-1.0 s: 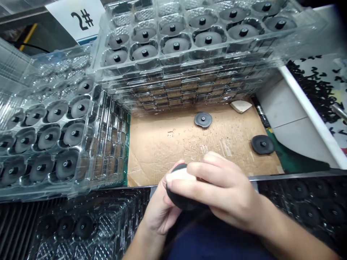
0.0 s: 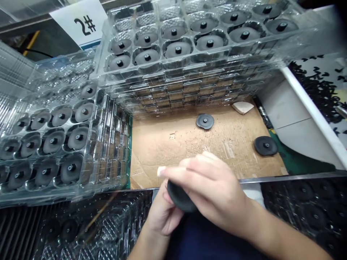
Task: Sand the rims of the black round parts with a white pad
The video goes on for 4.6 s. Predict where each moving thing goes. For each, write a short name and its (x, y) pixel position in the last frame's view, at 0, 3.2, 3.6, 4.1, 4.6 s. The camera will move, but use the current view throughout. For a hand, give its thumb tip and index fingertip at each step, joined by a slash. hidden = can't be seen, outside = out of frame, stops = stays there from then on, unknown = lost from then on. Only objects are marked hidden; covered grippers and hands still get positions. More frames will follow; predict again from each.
black round part: (182, 194) (189, 192) (192, 186) (205, 196) (193, 208)
white wedge-shaped pad: (162, 172) (206, 178) (201, 207) (228, 197) (180, 197)
left hand: (178, 187)/(185, 171) (192, 209)/(179, 167) (204, 198)/(188, 163) (208, 205)/(199, 170) (196, 195)/(198, 180)
right hand: (188, 177)/(173, 173) (208, 172)/(202, 172) (218, 213)/(196, 208) (233, 192)/(215, 193) (199, 201)/(178, 211)

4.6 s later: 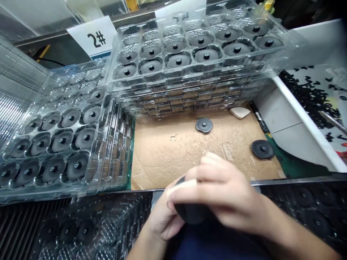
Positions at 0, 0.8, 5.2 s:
black round part: (190, 203) (159, 175) hidden
white wedge-shaped pad: (178, 189) (196, 164) (190, 157)
left hand: (194, 190)/(196, 178) (163, 185)/(170, 164) (109, 238)/(111, 225)
right hand: (194, 191)/(176, 202) (194, 165)/(187, 164) unknown

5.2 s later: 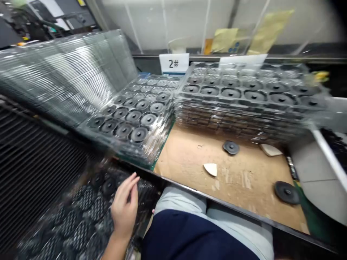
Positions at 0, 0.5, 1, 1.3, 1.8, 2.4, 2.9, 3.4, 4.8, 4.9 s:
black round part: hidden hidden outside outside (228, 164) (224, 168) (220, 168) (218, 169) (192, 172) (193, 174)
left hand: (137, 188)/(141, 180) (192, 157)/(193, 155) (196, 157)/(197, 156) (199, 153)/(199, 154) (210, 156)/(231, 155) (213, 158)/(227, 155) (209, 159)/(223, 156) (206, 162)/(220, 160) (184, 166)/(202, 170) (185, 167)/(202, 172)

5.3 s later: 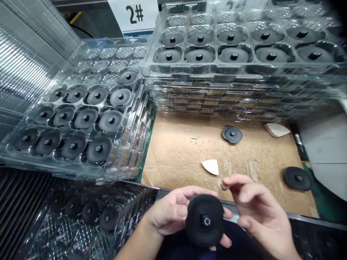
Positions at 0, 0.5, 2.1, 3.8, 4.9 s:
white wedge-shaped pad: (211, 167) (211, 167) (207, 173) (255, 191) hidden
black round part: (205, 220) (243, 247) (191, 179) hidden (214, 203)
left hand: (187, 216)/(217, 198) outside/(244, 213) (184, 188)/(185, 163) unknown
right hand: (238, 217)/(237, 206) (278, 210)/(263, 210) (208, 172)/(202, 168) (266, 201)/(243, 197) (231, 193)/(205, 197)

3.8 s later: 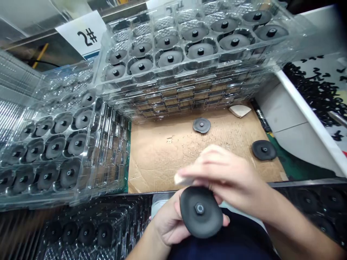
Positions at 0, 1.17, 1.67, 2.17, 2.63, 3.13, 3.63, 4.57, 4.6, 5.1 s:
white wedge-shaped pad: (183, 178) hidden (169, 176) (150, 167) (192, 167) (142, 202) (168, 184) (194, 180) (195, 180) (207, 178)
black round part: hidden (172, 196) (166, 188) (166, 182) (163, 185) (167, 186) (177, 206) (180, 209) (182, 204) (170, 185)
right hand: (198, 184)/(180, 186) (172, 184)/(161, 193) (179, 173)/(162, 176) (174, 174)/(155, 171) (190, 171)/(183, 160) (167, 208)/(151, 201) (185, 182)/(168, 184) (191, 203)/(170, 199) (194, 203)/(174, 196) (211, 175)/(202, 165)

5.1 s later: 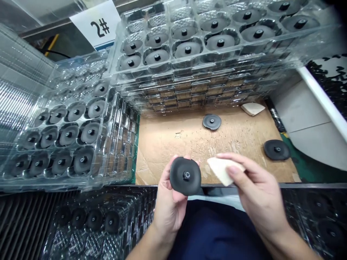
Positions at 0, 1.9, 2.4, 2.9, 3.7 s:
white wedge-shaped pad: (223, 170) (193, 169) (218, 163) (173, 179) (215, 181)
black round part: (185, 176) (203, 203) (204, 195) (193, 203) (183, 173)
left hand: (187, 192)/(177, 158) (189, 207)/(209, 179) (190, 201)/(207, 172) (188, 194)/(196, 180) (186, 185)/(178, 157)
right hand: (226, 168)/(217, 157) (207, 174)/(190, 171) (219, 164)/(209, 158) (203, 181)/(183, 178) (213, 178)/(202, 175)

